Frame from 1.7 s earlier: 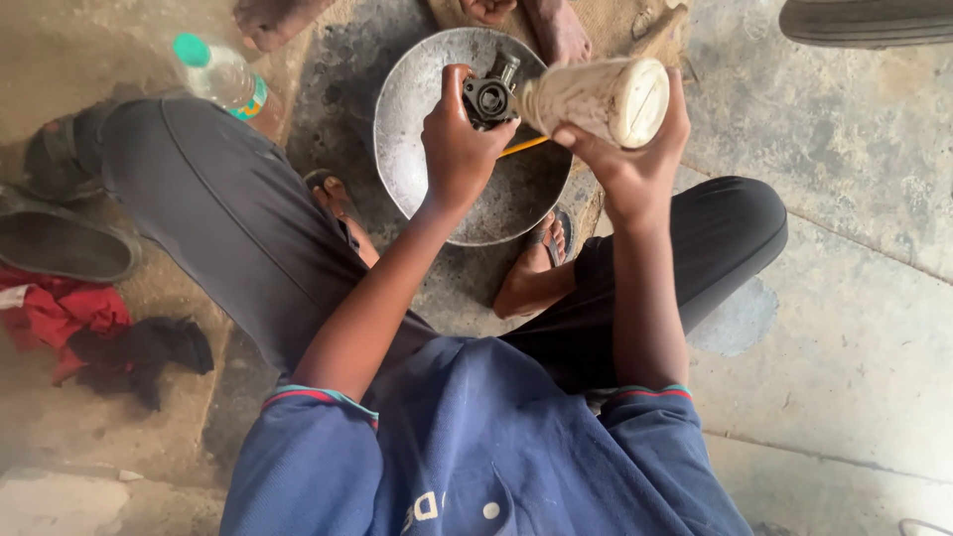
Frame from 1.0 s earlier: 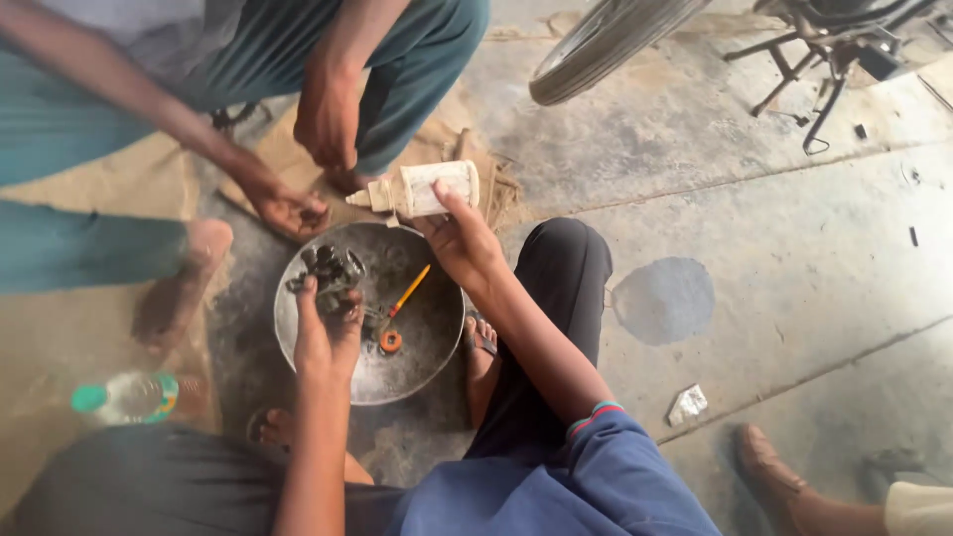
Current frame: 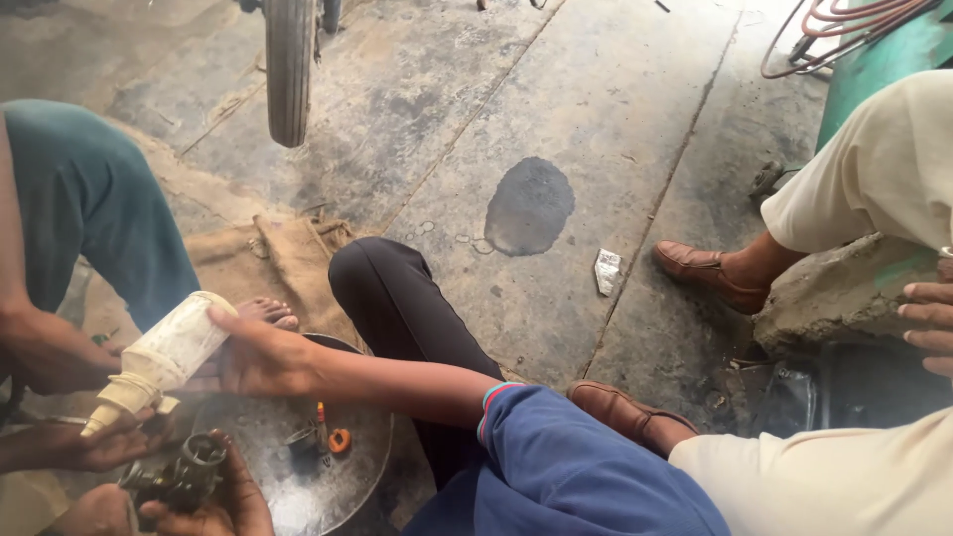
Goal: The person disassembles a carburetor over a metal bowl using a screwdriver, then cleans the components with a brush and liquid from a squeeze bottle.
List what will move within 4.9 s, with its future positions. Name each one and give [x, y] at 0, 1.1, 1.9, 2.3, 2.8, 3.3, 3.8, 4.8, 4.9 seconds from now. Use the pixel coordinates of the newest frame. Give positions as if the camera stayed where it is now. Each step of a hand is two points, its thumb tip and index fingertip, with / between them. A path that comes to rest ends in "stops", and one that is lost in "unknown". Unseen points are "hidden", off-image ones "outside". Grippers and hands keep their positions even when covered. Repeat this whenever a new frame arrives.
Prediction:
dark metal carburetor body: [182, 473] [216, 489] [251, 466] [243, 466] [229, 470] [228, 468] [223, 461] [182, 520] [180, 519]
white plastic squeeze bottle: [164, 357] [224, 360] [204, 443] [219, 429] [211, 467] [213, 456] [214, 436] [217, 370] [214, 373]
left hand: outside/[175, 519] [131, 521]/[183, 458] [159, 480]/[232, 428] [163, 485]/[219, 433] [159, 487]/[194, 447] [165, 486]/[190, 451] [164, 485]/[198, 450] outside/[167, 484] outside/[171, 478]
right hand: [200, 320]/[169, 334] [212, 308]/[180, 325] [192, 365]/[166, 419] [205, 336]/[171, 412] [181, 370]/[165, 456] [189, 369]/[167, 443] [185, 357]/[170, 417] [200, 309]/[171, 340] [202, 311]/[169, 343]

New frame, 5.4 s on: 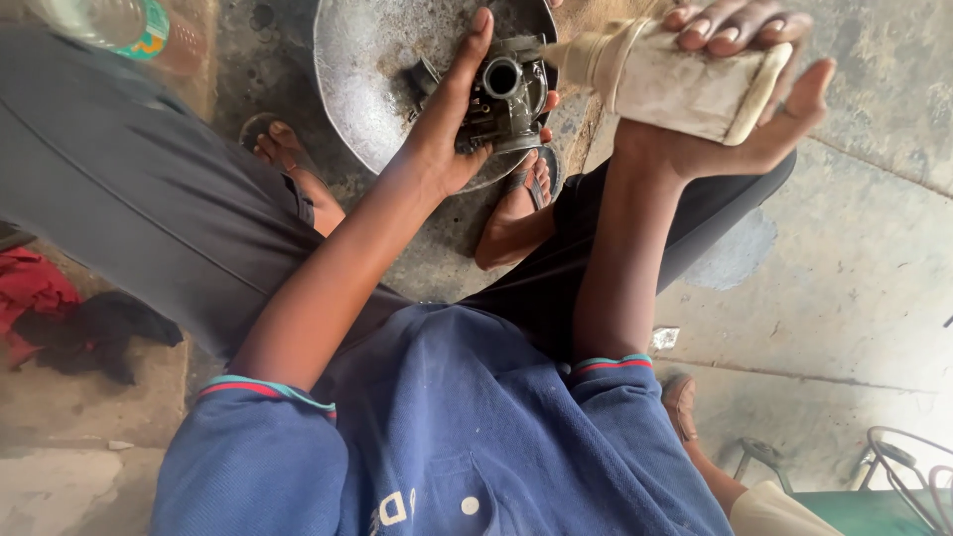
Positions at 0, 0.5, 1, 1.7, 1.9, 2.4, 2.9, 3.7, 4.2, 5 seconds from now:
dark metal carburetor body: [506, 97] [496, 88] [493, 82] [497, 82] [497, 83] [511, 84] [492, 68] [472, 50] [490, 54] [504, 32]
white plastic squeeze bottle: [679, 80] [672, 97] [666, 90] [675, 95] [682, 101] [666, 94] [647, 113] [625, 62] [600, 84] [655, 39]
left hand: [475, 31]/[540, 67] [476, 29]/[513, 48] [491, 43]/[497, 50] [478, 26]/[508, 30] [474, 22]/[510, 26] [509, 56]/[524, 28] [505, 51]/[490, 51] [433, 12]/[478, 39] [445, 35]/[504, 60] [480, 34]/[470, 17]
right hand: [826, 69]/[763, 40] [833, 58]/[757, 49] [820, 57]/[745, 33] [845, 81]/[750, 54] [862, 73]/[773, 69] [830, 65]/[738, 74] [844, 73]/[708, 70] [784, 38]/[695, 10] [782, 30]/[665, 46] [743, 1]/outside

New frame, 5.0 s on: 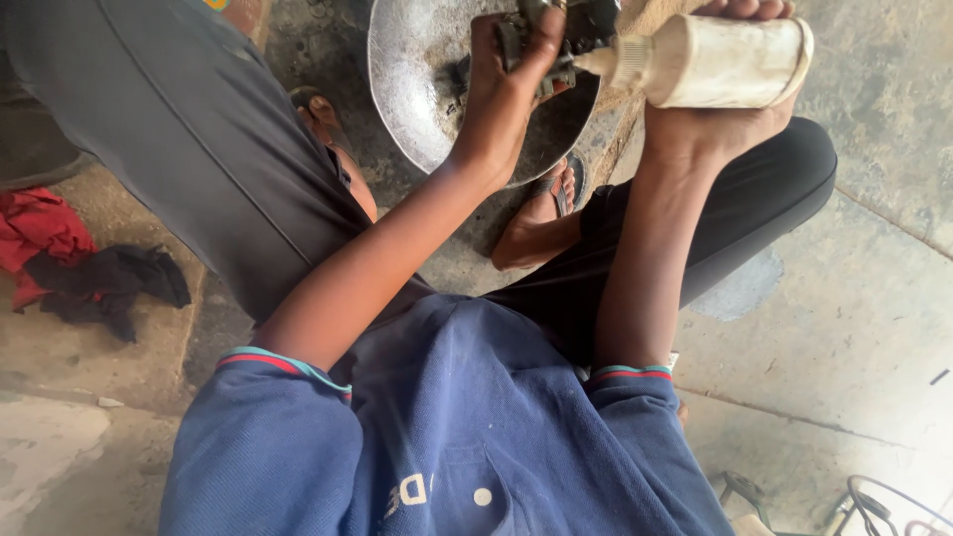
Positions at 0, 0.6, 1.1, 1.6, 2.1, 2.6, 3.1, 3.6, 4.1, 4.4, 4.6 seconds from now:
dark metal carburetor body: [566, 37] [528, 36] [579, 53] [575, 47] [574, 49] [571, 35] [600, 46] [576, 60] [598, 57] [602, 33] [594, 38]
white plastic squeeze bottle: [710, 63] [698, 65] [683, 87] [664, 98] [657, 98] [803, 85] [817, 94] [709, 87] [702, 123] [703, 144] [704, 143]
left hand: [546, 36]/[532, 20] [489, 13]/[533, 29] [541, 28]/[588, 53] [532, 31]/[584, 60] [535, 31]/[581, 51] [594, 65]/outside [565, 75]/[594, 1] [547, 43]/[579, 47] [567, 49]/[585, 51] [570, 62]/[590, 60] [565, 62]/[581, 53]
right hand: [803, 35]/[789, 10] [849, 41]/[777, 16] [862, 66]/[750, 45] [836, 89]/[721, 68] [824, 90]/[703, 58] [907, 87]/[899, 60] [920, 94]/[906, 74] [837, 91]/[816, 41] [851, 126]/[774, 85] [872, 165]/[788, 131] [878, 167]/[786, 137]

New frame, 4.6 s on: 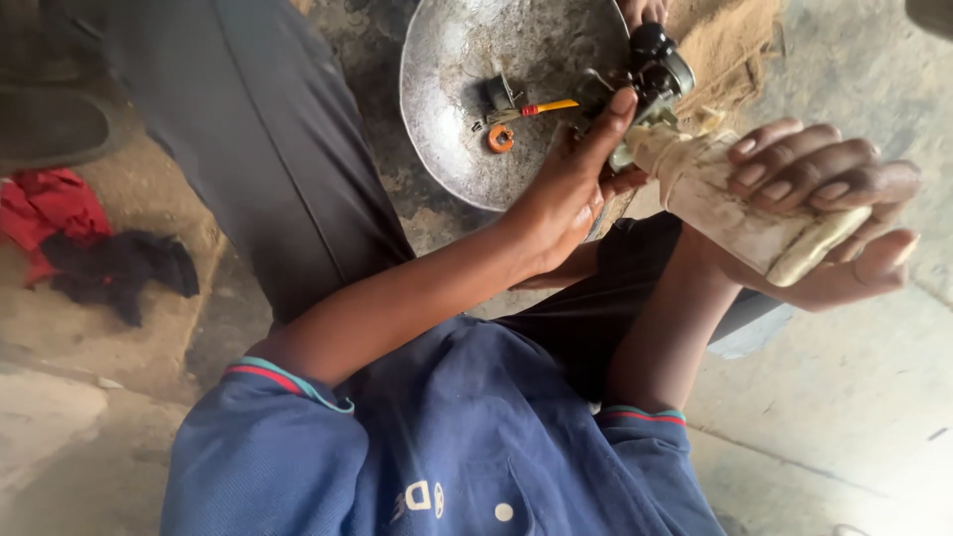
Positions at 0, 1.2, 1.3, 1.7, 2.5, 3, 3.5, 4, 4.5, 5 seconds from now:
dark metal carburetor body: [646, 82] [615, 97] [618, 98] [617, 99] [617, 104] [604, 93] [621, 109] [623, 107] [621, 110] [609, 70]
white plastic squeeze bottle: [744, 198] [760, 187] [766, 186] [755, 193] [750, 192] [754, 205] [763, 188] [784, 190] [767, 185] [822, 163]
left hand: [619, 105]/[627, 91] [583, 89]/[627, 89] [585, 79]/[608, 64] [583, 85]/[626, 88] [586, 94]/[624, 108] [573, 86]/[610, 99] [589, 102]/[628, 100] [590, 98]/[632, 106] [590, 97]/[633, 115] [622, 115]/[588, 72]
right hand: [915, 245]/[831, 207] [922, 207]/[861, 182] [927, 202]/[863, 181] [929, 213]/[860, 184] [923, 215]/[842, 184] [947, 259]/[857, 220] [929, 221]/[861, 188] outside/[887, 197] [949, 225]/[874, 187] [916, 177]/[915, 143]

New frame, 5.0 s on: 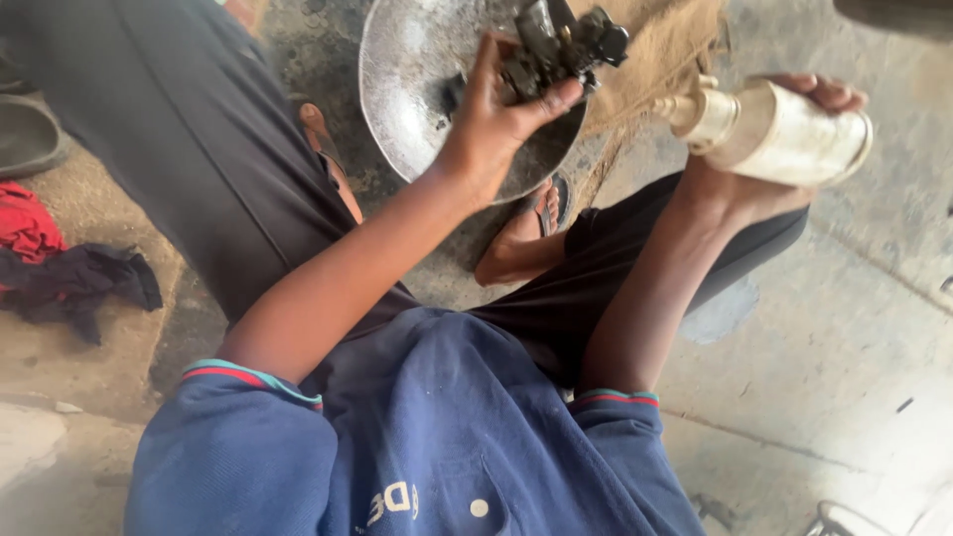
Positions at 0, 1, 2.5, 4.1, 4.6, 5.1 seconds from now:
dark metal carburetor body: [558, 52] [555, 88] [592, 94] [561, 109] [563, 111] [552, 90]
white plastic squeeze bottle: [774, 131] [688, 156] [776, 169] hidden hidden hidden
left hand: [574, 96]/[540, 56] [545, 60]/[559, 75] [585, 107]/[568, 77] [542, 79]/[549, 80] [542, 79]/[568, 90] [534, 67]/[546, 92]
right hand: [864, 137]/[858, 104] [865, 156]/[767, 142] [928, 181]/[877, 162] unknown

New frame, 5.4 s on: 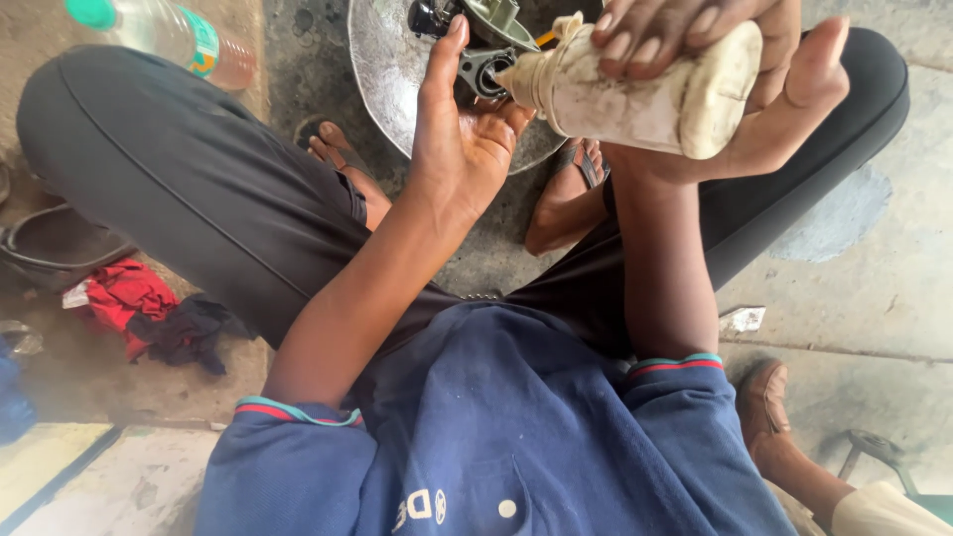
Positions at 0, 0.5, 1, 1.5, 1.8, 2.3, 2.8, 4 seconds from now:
dark metal carburetor body: [484, 42] [485, 38] [442, 47] [498, 12] outside [411, 48] [458, 69] [512, 60]
white plastic squeeze bottle: [633, 86] [704, 66] [675, 32] [674, 27] [744, 19] outside [529, 14] [652, 24]
left hand: [456, 31]/[488, 27] [439, 28]/[508, 43] [426, 39]/[518, 9] [505, 27]/outside [530, 42]/outside [421, 44]/[398, 10] [491, 64]/[468, 34] [510, 71]/[521, 24]
right hand: [840, 39]/[692, 33] outside/[788, 5] outside outside outside outside outside outside

